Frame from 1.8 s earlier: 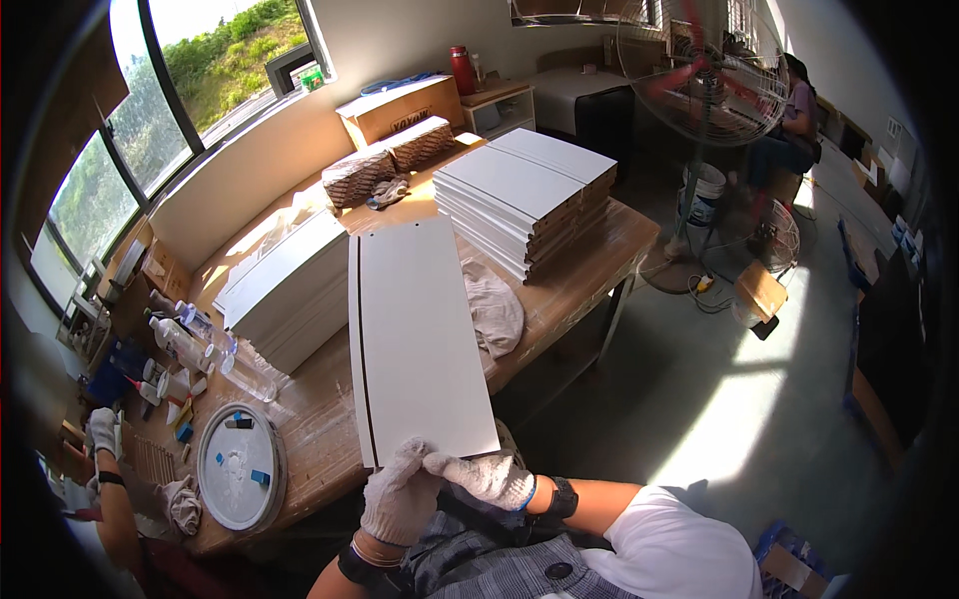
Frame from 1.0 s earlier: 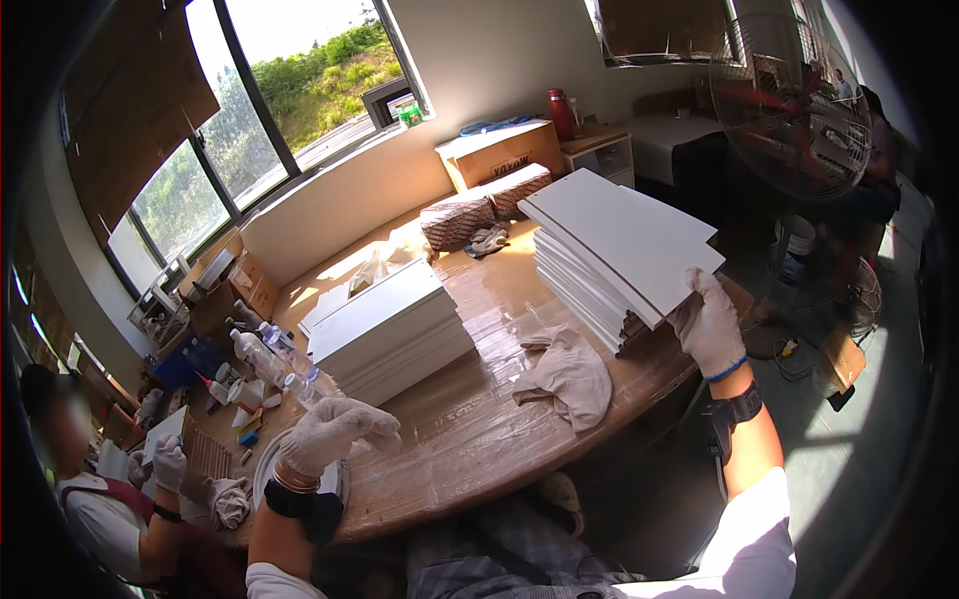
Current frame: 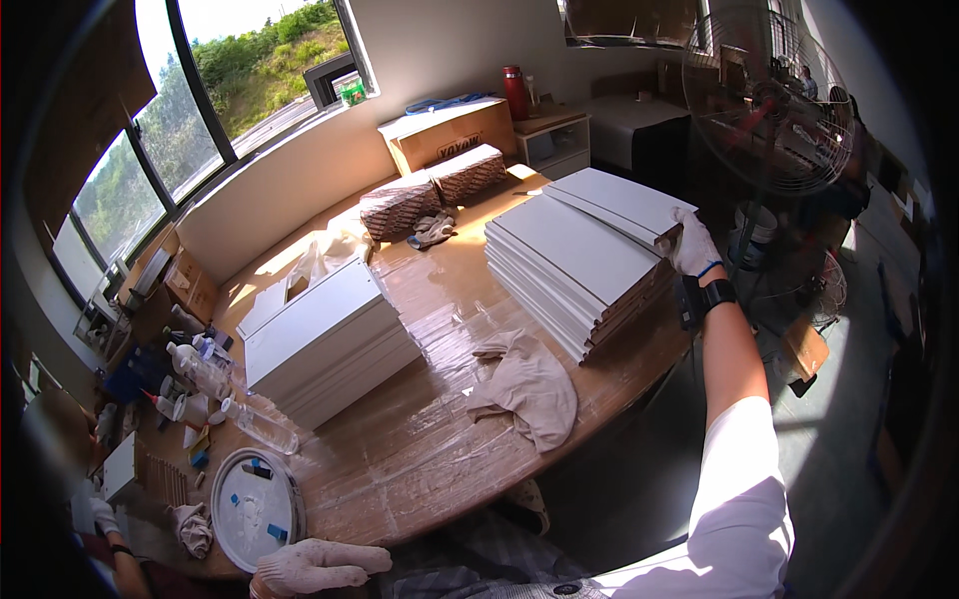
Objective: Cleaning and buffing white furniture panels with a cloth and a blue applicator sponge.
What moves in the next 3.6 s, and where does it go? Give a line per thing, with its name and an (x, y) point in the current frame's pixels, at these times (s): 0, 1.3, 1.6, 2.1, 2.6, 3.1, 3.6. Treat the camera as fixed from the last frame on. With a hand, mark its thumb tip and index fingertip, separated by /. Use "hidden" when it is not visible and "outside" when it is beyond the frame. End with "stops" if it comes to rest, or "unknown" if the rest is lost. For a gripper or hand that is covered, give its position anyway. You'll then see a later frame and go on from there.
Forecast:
white grooved furniture panel: (617, 202) (610, 202) (605, 218) stops
white grooved furniture panel: (312, 320) (312, 320) (312, 320) (301, 333) (299, 371) (409, 519) (400, 536)
beige cleaning cloth: (524, 388) (524, 388) (524, 388) (524, 388) (524, 388) (524, 388) (475, 405)
right hand: (675, 210)/(667, 211) (646, 249)/(657, 232) (471, 302)/(474, 247) (388, 341)/(370, 284) (416, 349)/(379, 321) (465, 483)/(440, 426) (470, 383)/(465, 368)

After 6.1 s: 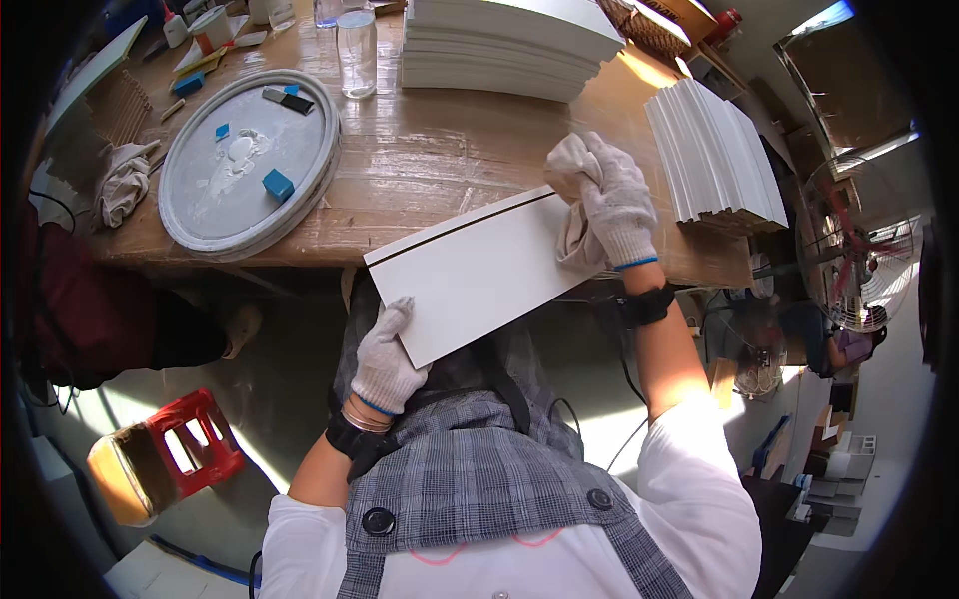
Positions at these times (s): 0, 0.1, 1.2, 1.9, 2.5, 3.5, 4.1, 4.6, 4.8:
white grooved furniture panel: (482, 273) (481, 280) (559, 219) (513, 260) (491, 263) (491, 257) (478, 261) (484, 257) (474, 249)
beige cleaning cloth: (577, 198) (543, 218) (715, 363) (564, 344) (564, 231) (487, 312) (621, 273) (603, 196) (531, 191)
left hand: (408, 306)/(418, 280) (400, 298)/(419, 280) (435, 310)/(431, 266) (430, 324)/(426, 292) (398, 302)/(397, 273) (385, 309)/(403, 297) (395, 315)/(401, 294) (391, 302)/(402, 281) (376, 290)/(387, 269)
right hand: (585, 185)/(592, 150) (544, 192)/(553, 153) (481, 284)/(467, 206) (442, 342)/(417, 265) (580, 216)/(583, 172) (415, 341)/(395, 293) (507, 282)/(502, 227) (603, 198)/(615, 167) (549, 198)/(553, 159)

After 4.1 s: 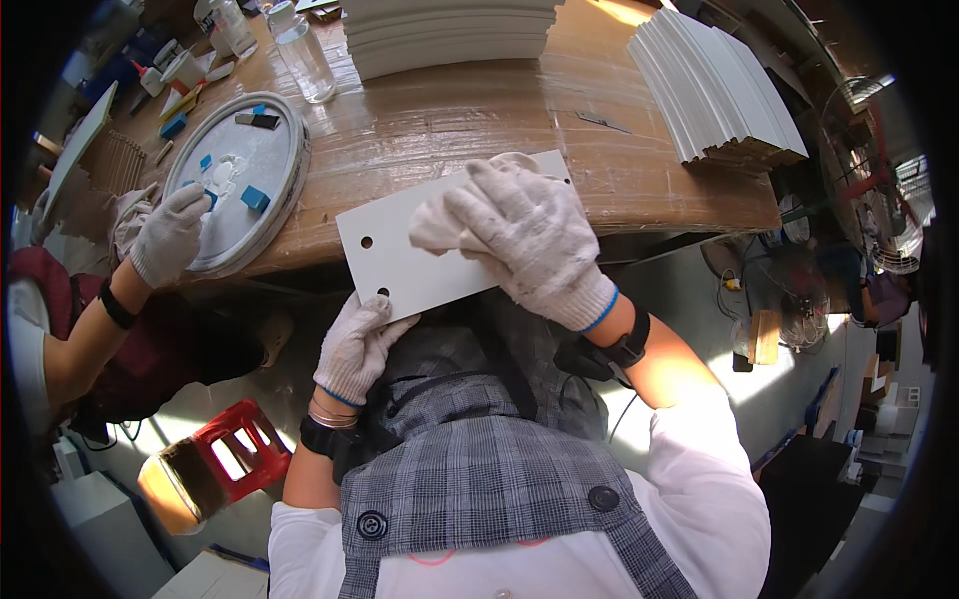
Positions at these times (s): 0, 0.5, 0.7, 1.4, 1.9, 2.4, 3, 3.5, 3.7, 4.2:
white grooved furniture panel: (458, 235) (459, 230) (449, 224) (442, 228) (444, 231) (447, 226) (443, 227) stops
beige cleaning cloth: (465, 214) (582, 144) (500, 149) (491, 158) stops
blue applicator sponge: (255, 199) (255, 199) (255, 199) (253, 195) (271, 269) (279, 300) (333, 327) stops
left hand: (380, 302)/(388, 280) (371, 290)/(384, 268) (355, 280)/(368, 258) (273, 194)/(239, 201) (280, 281)/(257, 246) (280, 316)/(269, 277) (317, 331)/(321, 314) (320, 323)/(326, 309) stops
right hand: (480, 252)/(460, 195) (587, 149)/(594, 114) (524, 158)/(520, 117) (513, 167)/(508, 127) (523, 167)/(508, 126) (521, 163)/(507, 126) (520, 164)/(508, 126) (517, 163)/(507, 125) stops

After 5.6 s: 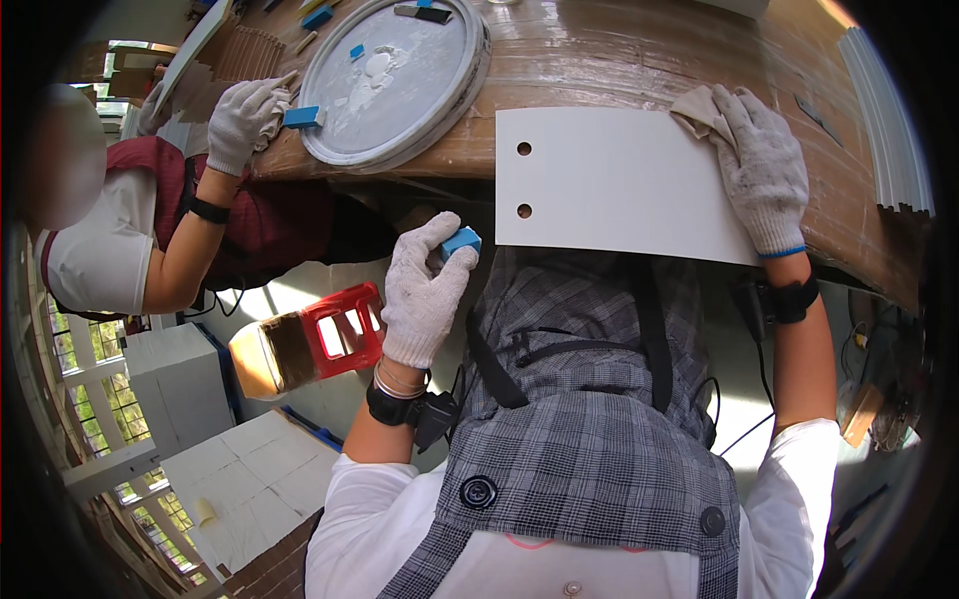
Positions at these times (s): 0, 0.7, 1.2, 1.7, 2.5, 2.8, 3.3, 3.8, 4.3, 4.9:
white grooved furniture panel: (625, 180) (626, 180) (626, 179) (626, 178) (625, 184) (627, 179) (625, 186) (630, 179) (642, 191) (637, 185)
beige cleaning cloth: (698, 115) (699, 115) (698, 114) (699, 114) (698, 116) (700, 113) (703, 121) (699, 113) (827, 154) (853, 188)
blue applicator sponge: (460, 243) (481, 244) (481, 242) (470, 238) (457, 201) (452, 197) (468, 189) (480, 166) (469, 174) (469, 167)
left hand: (464, 253)/(446, 222) (490, 259)/(481, 211) (489, 257)/(482, 209) (481, 253)/(469, 206) (430, 203)/(449, 180) (417, 195)/(454, 177) (431, 187)/(473, 173) (445, 160)/(491, 159) (435, 161)/(484, 161) (430, 158)/(485, 156)
right hand: (721, 132)/(723, 88) (720, 132)/(723, 88) (720, 131)/(723, 88) (722, 132)/(723, 88) (724, 137)/(726, 90) (725, 134)/(726, 89) (727, 144)/(728, 94) (722, 138)/(724, 90) (831, 168)/(849, 141) (666, 184)/(667, 139)

